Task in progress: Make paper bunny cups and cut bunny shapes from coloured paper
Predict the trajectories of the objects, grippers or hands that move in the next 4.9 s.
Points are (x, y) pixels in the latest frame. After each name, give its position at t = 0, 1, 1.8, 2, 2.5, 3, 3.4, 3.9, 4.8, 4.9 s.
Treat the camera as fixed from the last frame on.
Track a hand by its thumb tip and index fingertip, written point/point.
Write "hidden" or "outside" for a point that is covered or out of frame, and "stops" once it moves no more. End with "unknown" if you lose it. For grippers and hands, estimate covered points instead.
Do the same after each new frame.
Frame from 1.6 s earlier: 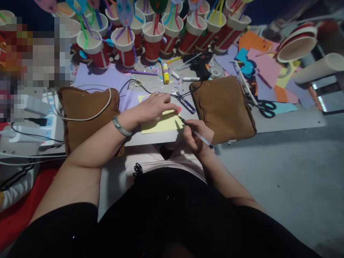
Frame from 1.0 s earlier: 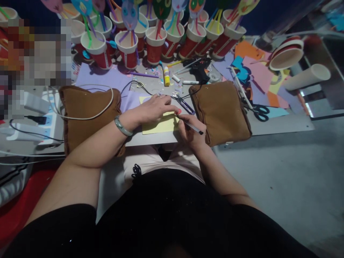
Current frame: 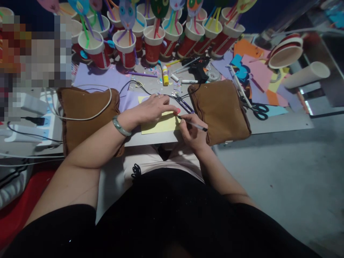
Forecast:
black and clear pen: (193, 124) (210, 93) (187, 84) (190, 83) (197, 90) (203, 101) (201, 108) (185, 113) (201, 123) (198, 126)
small red cap: (177, 112) (177, 112) (177, 112) (177, 112) (177, 112) (177, 112) (177, 112) (177, 108) (188, 123) (186, 124)
right hand: (183, 121)/(179, 119) (190, 97)/(191, 98) (173, 97)/(179, 97) (175, 97)/(181, 96) (180, 100)/(187, 100) (184, 104)/(191, 106) (185, 109)/(191, 111) (173, 114)/(178, 109) (186, 127)/(190, 125) (186, 128)/(187, 125)

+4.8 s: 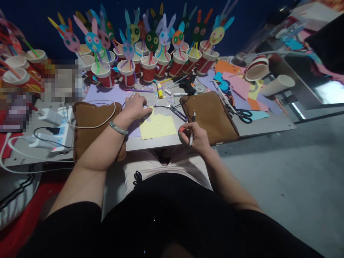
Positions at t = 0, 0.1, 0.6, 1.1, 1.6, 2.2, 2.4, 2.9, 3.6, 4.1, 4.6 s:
yellow paper sheet: (157, 125) (157, 126) (157, 128) (153, 105) (151, 108) (152, 109) (153, 110) (153, 107) (151, 99) (148, 93) (149, 102)
left hand: (149, 109)/(146, 106) (149, 111)/(146, 106) (150, 111)/(148, 111) (141, 89)/(136, 87) (143, 95)/(138, 86) (143, 96)/(138, 87) (147, 101)/(141, 92) (143, 100)/(146, 92) (142, 92)/(142, 89) (137, 88)/(135, 79) (144, 96)/(147, 81)

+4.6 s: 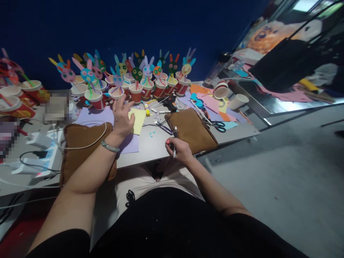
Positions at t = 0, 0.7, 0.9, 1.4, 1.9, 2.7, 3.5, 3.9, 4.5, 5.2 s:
black and clear pen: (175, 142) (170, 143) (176, 139) (220, 125) (221, 108) (226, 105) (172, 134) (172, 139) (176, 140) (167, 143)
small red cap: (168, 142) (166, 142) (165, 142) (165, 142) (165, 142) (165, 142) (165, 141) (165, 140) (166, 140) (159, 142)
yellow paper sheet: (137, 120) (128, 118) stops
pink paper sheet: (211, 103) (211, 103) (211, 103) (211, 103) (213, 102) (212, 91) (146, 124) (147, 122) (153, 132) (152, 139)
left hand: (133, 115)/(135, 103) (144, 127)/(146, 117) (144, 131)/(148, 119) (140, 129)/(147, 119) (141, 129)/(147, 122) (143, 129)/(148, 125) (145, 124)/(140, 123) (143, 123)/(137, 122) (151, 135)/(148, 134) (140, 132)/(145, 126)
right hand: (167, 145)/(166, 144) (165, 144)/(164, 144) (167, 143)/(168, 140) (211, 124)/(212, 124) (215, 112)/(216, 108) (217, 104)/(217, 103) (161, 140)/(162, 139) (164, 142)/(165, 141) (165, 143)/(166, 140) (158, 146)/(159, 143)

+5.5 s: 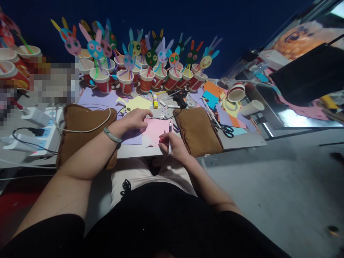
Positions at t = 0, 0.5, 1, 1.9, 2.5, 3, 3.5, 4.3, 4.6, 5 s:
black and clear pen: (170, 138) (172, 139) (179, 140) (195, 138) (185, 140) (172, 142) (178, 148) (177, 146) (191, 151) (201, 161)
small red cap: (162, 139) (163, 139) (167, 138) (182, 135) (174, 138) (163, 142) (168, 146) (166, 144) (178, 151) (187, 160)
pink paper sheet: (156, 133) (158, 132) (161, 132) (156, 132) (156, 132) (156, 132) (157, 137) (153, 140) (155, 143) (159, 137)
left hand: (143, 126)/(151, 117) (150, 122)/(156, 121) (153, 134)/(157, 133) (141, 102)/(145, 99) (146, 111)/(150, 108) (144, 110)/(148, 106) (150, 123)/(154, 120) (155, 137)/(162, 130) (155, 138)/(158, 132) (156, 129)/(154, 126)
right hand: (161, 144)/(161, 140) (163, 142)/(163, 140) (165, 140)/(171, 137) (180, 138)/(186, 136) (171, 143)/(175, 139) (164, 146)/(162, 144) (169, 151)/(168, 150) (166, 149)/(167, 145) (177, 156)/(180, 151) (185, 163)/(190, 161)

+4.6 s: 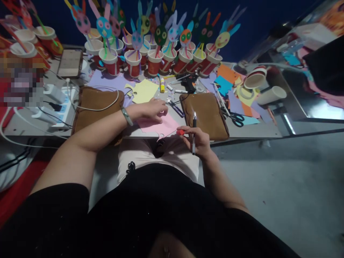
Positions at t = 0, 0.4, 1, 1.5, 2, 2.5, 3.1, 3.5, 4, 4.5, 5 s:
black and clear pen: (194, 133) (203, 142) (170, 136) (185, 129) (179, 121) (178, 122) (177, 134) stops
small red cap: (181, 133) (189, 141) (162, 136) (174, 127) (170, 121) (165, 121) (163, 120) (164, 119) (167, 122) stops
pink paper sheet: (160, 125) (162, 118) (155, 118) (148, 121) (144, 116) stops
left hand: (160, 121)/(163, 116) (161, 111)/(160, 107) (147, 119)/(142, 102) (163, 145)/(163, 131) (164, 145)/(164, 129) (162, 132)/(161, 126) (164, 120)/(165, 119) (164, 120)/(165, 117) (167, 122)/(169, 121) (169, 123)/(169, 122) (163, 124)/(168, 118)
right hand: (180, 138)/(182, 133) (187, 145)/(191, 142) (163, 140)/(160, 138) (173, 131)/(175, 127) (169, 124)/(171, 121) (168, 126)/(170, 121) (170, 137)/(167, 135) (169, 136)/(166, 132) stops

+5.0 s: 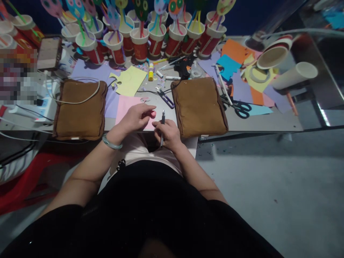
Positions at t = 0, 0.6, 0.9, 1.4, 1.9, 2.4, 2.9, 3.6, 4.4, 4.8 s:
left hand: (148, 116)/(155, 110) (154, 115)/(154, 114) stops
right hand: (156, 130)/(150, 125) (156, 130)/(150, 125) (156, 130)/(151, 125) (156, 129)/(152, 125) (156, 129)/(152, 128) (156, 130)/(153, 130) stops

